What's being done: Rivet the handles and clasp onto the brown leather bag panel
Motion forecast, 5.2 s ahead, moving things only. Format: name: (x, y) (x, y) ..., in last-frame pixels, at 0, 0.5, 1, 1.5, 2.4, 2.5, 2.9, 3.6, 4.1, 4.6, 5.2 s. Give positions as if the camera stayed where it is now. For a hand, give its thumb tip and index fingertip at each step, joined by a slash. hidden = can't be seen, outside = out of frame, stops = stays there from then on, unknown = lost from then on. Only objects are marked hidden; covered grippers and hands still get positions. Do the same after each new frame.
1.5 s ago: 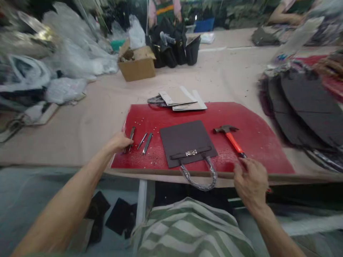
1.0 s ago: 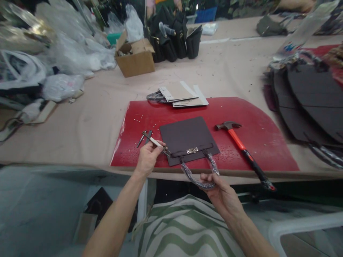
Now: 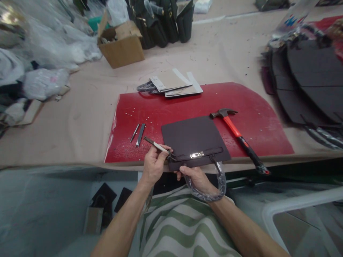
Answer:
brown leather bag panel with handle and clasp: (195, 144) (194, 146) (196, 144) (195, 145) (194, 146) (194, 146) (194, 144) (190, 143) (193, 147) (195, 134) (195, 133)
claw hammer with orange and black handle: (237, 134) (237, 134) (237, 134) (237, 134) (237, 134) (237, 134) (237, 134) (237, 134) (230, 175) (240, 136) (240, 136)
two-pronged metal punch with white band: (158, 146) (157, 145) (156, 146) (155, 148) (151, 154) (152, 154) (150, 150) (152, 153) (157, 151) (164, 132) (174, 139)
left hand: (168, 150)/(168, 148) (168, 148)/(167, 147) (166, 149)/(165, 147) (165, 151)/(165, 150) (163, 157)/(162, 155) (163, 158)/(162, 155) (160, 153)/(160, 152) (163, 159)/(163, 155) (167, 156)/(166, 153) (169, 141)/(172, 137) (176, 145)/(178, 141)
right hand: (180, 168)/(178, 176) (178, 169)/(177, 178) (180, 171)/(178, 175) (179, 169)/(178, 179) (181, 172)/(183, 183) (181, 173)/(184, 184) (182, 173)/(185, 178) (181, 172)/(182, 175) (181, 170)/(182, 177) (180, 150)/(181, 157) unknown

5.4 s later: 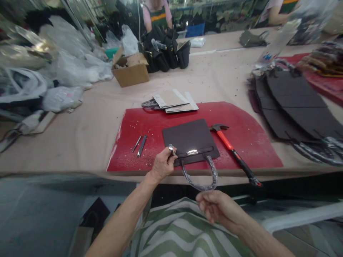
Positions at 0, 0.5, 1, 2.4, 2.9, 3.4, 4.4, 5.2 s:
brown leather bag panel with handle and clasp: (190, 143) (190, 143) (190, 143) hidden (189, 159) (187, 159) (183, 158) (181, 158)
claw hammer with orange and black handle: (232, 148) (234, 152) (223, 150) hidden (236, 158) stops
two-pronged metal punch with white band: (172, 150) (174, 148) (174, 149) hidden (177, 151) (182, 147) (189, 147) (189, 146)
right hand: (201, 190)/(199, 195) (228, 152)/(231, 155) (221, 150)/(228, 158) unknown

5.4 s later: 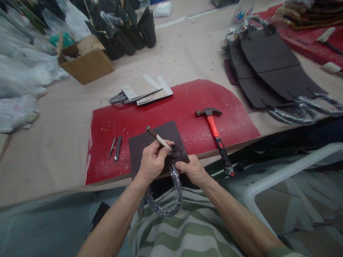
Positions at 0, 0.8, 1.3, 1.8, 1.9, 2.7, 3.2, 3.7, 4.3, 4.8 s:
claw hammer with orange and black handle: (217, 136) (217, 136) (217, 136) (220, 135) (221, 137) (235, 151) (210, 134) stops
two-pronged metal punch with white band: (161, 140) (164, 145) (172, 153) (172, 152) (173, 153) (171, 152) (170, 152) (125, 135) (70, 144) (77, 149)
left hand: (168, 147)/(171, 144) (169, 150)/(172, 147) (174, 155)/(176, 152) (174, 155)/(177, 152) (174, 155)/(177, 153) (174, 155)/(177, 151) (174, 155)/(177, 151) (137, 134)/(139, 136) (83, 147)/(87, 151) (82, 152)/(83, 154)
right hand: (176, 164)/(176, 169) (172, 161)/(173, 164) (202, 155)/(203, 155) (212, 134)/(214, 138) (214, 129)/(217, 136) (223, 158)/(236, 168) (197, 146)/(198, 144) (170, 167)/(174, 172) stops

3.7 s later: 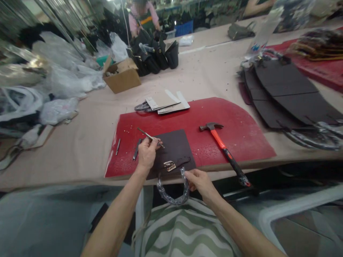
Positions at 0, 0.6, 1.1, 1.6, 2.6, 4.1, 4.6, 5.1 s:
two-pronged metal punch with white band: (151, 137) (102, 140) (105, 145) (105, 146) (104, 149) stops
flat dark steel chisel punch: (137, 150) (137, 150) (137, 150) (137, 150) (137, 150) (138, 144) (146, 147) (159, 154)
left hand: (157, 138)/(158, 140) (108, 144)/(109, 148) (104, 148)/(104, 150) unknown
right hand: (183, 172)/(185, 178) (181, 170)/(185, 178) (181, 171)/(183, 177) (178, 170)/(183, 177) (193, 160)/(188, 156) (193, 178)/(192, 179) (183, 174)/(175, 170) (176, 170)/(172, 172)

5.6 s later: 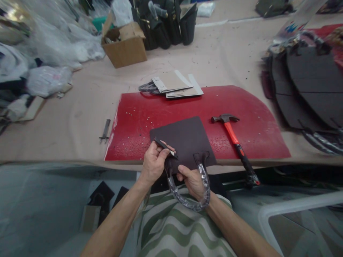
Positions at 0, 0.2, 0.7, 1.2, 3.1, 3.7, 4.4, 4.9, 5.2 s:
flat dark steel chisel punch: (166, 147) (164, 148) (165, 150) (167, 150) (176, 147) (178, 150) (176, 148) stops
left hand: (169, 147)/(165, 145) (169, 148)/(164, 146) (170, 152)/(166, 150) (171, 152)/(170, 151) (176, 151)/(179, 147) (178, 151)/(181, 150) (177, 151)/(179, 149) stops

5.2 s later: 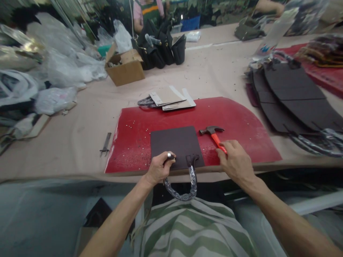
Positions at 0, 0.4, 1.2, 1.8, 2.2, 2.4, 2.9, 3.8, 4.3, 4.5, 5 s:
claw hammer with orange and black handle: (225, 151) (224, 152) (224, 152) (224, 152) (224, 152) (224, 152) (224, 152) (227, 159) (262, 147) (226, 166) (224, 149)
flat dark steel chisel punch: (170, 156) (170, 157) (167, 155) (168, 156) (171, 152) (170, 149) (174, 154) (177, 155) (177, 153) (177, 156) (175, 154)
left hand: (172, 160)/(175, 157) (172, 158)/(174, 157) (171, 157)/(171, 155) (172, 158)/(172, 156) (174, 156)/(176, 154) (173, 153)/(175, 152) (175, 157)/(177, 155) stops
right hand: (219, 149)/(219, 149) (190, 173)/(189, 173) (181, 168)/(179, 176) (181, 170)/(180, 178) (178, 166)/(175, 175) (178, 163)/(174, 174) (196, 184)/(202, 192) (221, 147)/(222, 152) (229, 153)/(233, 161) (216, 162)/(222, 168) (215, 148)/(216, 143)

